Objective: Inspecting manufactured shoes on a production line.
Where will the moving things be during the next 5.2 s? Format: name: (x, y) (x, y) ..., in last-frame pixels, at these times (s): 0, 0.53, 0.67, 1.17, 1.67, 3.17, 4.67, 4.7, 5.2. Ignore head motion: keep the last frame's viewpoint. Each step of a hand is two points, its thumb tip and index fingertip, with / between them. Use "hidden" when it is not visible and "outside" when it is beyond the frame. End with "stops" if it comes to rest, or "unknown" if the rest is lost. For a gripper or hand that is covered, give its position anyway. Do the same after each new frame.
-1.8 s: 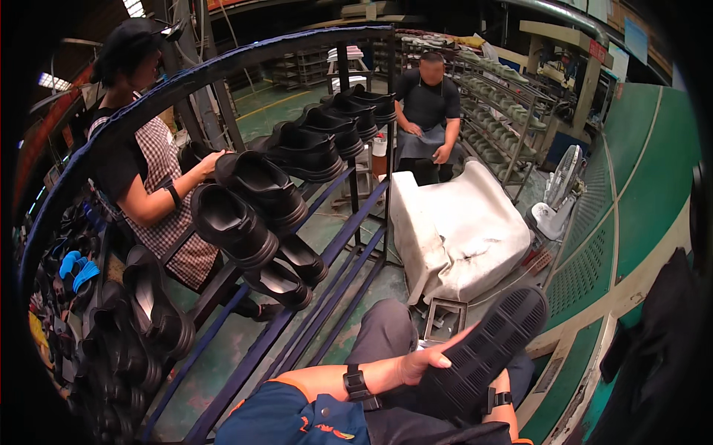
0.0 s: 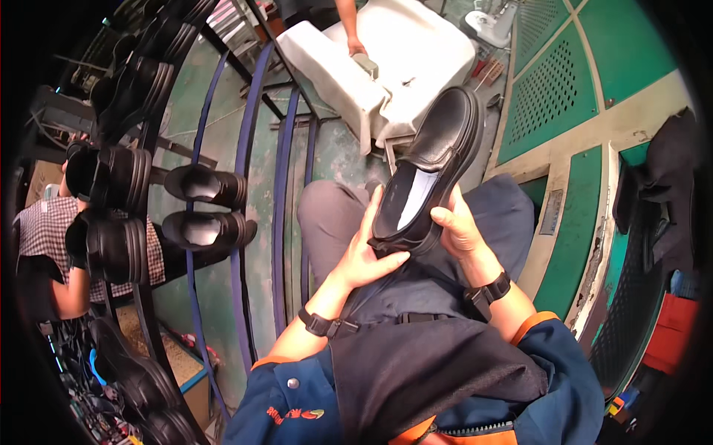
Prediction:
black leather slip-on shoe: (429, 172) (419, 178) (412, 172) (359, 107) hidden hidden hidden hidden hidden
left hand: (405, 256)/(378, 188) (407, 257)/(369, 186) (407, 257)/(367, 186) (349, 181)/(321, 149) unknown
right hand: (434, 211)/(430, 166) (423, 211)/(424, 167) (424, 202)/(421, 169) (443, 180)/(411, 175) (422, 193)/(407, 194) (399, 223)/(394, 224) (412, 200)/(414, 194) (413, 198)/(415, 194) (419, 174)/(423, 174)

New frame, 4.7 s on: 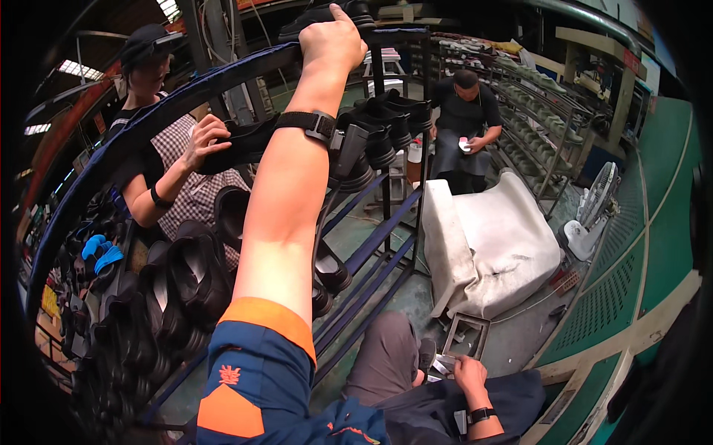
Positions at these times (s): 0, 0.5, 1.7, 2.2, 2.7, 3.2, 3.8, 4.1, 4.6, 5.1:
right hand: (458, 362)/(460, 361) (471, 348)/(474, 350) (474, 342)/(483, 345) (470, 339)/(478, 342) (469, 337)/(472, 346) (472, 348)/(472, 345) (467, 345)/(473, 346) stops

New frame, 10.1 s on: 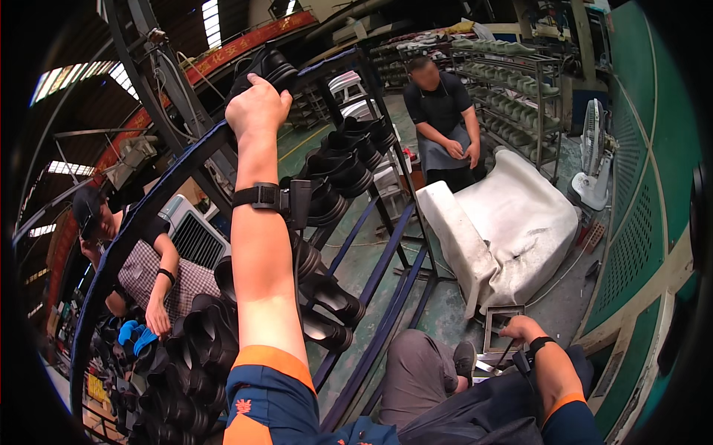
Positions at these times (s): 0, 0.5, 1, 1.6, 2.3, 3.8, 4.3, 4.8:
left hand: (284, 93)/(249, 77) (283, 93)/(248, 77) (288, 91)/(251, 74) (290, 90)/(254, 74) (285, 90)/(250, 75) (272, 88)/(250, 73) (469, 68)/(448, 35) (268, 96)/(253, 83)
right hand: (500, 334)/(512, 337) (500, 334)/(513, 337) (501, 334)/(514, 338) (503, 335)/(515, 338) (484, 363)/(488, 359) (483, 361)/(486, 357) (518, 320)/(519, 314) unknown

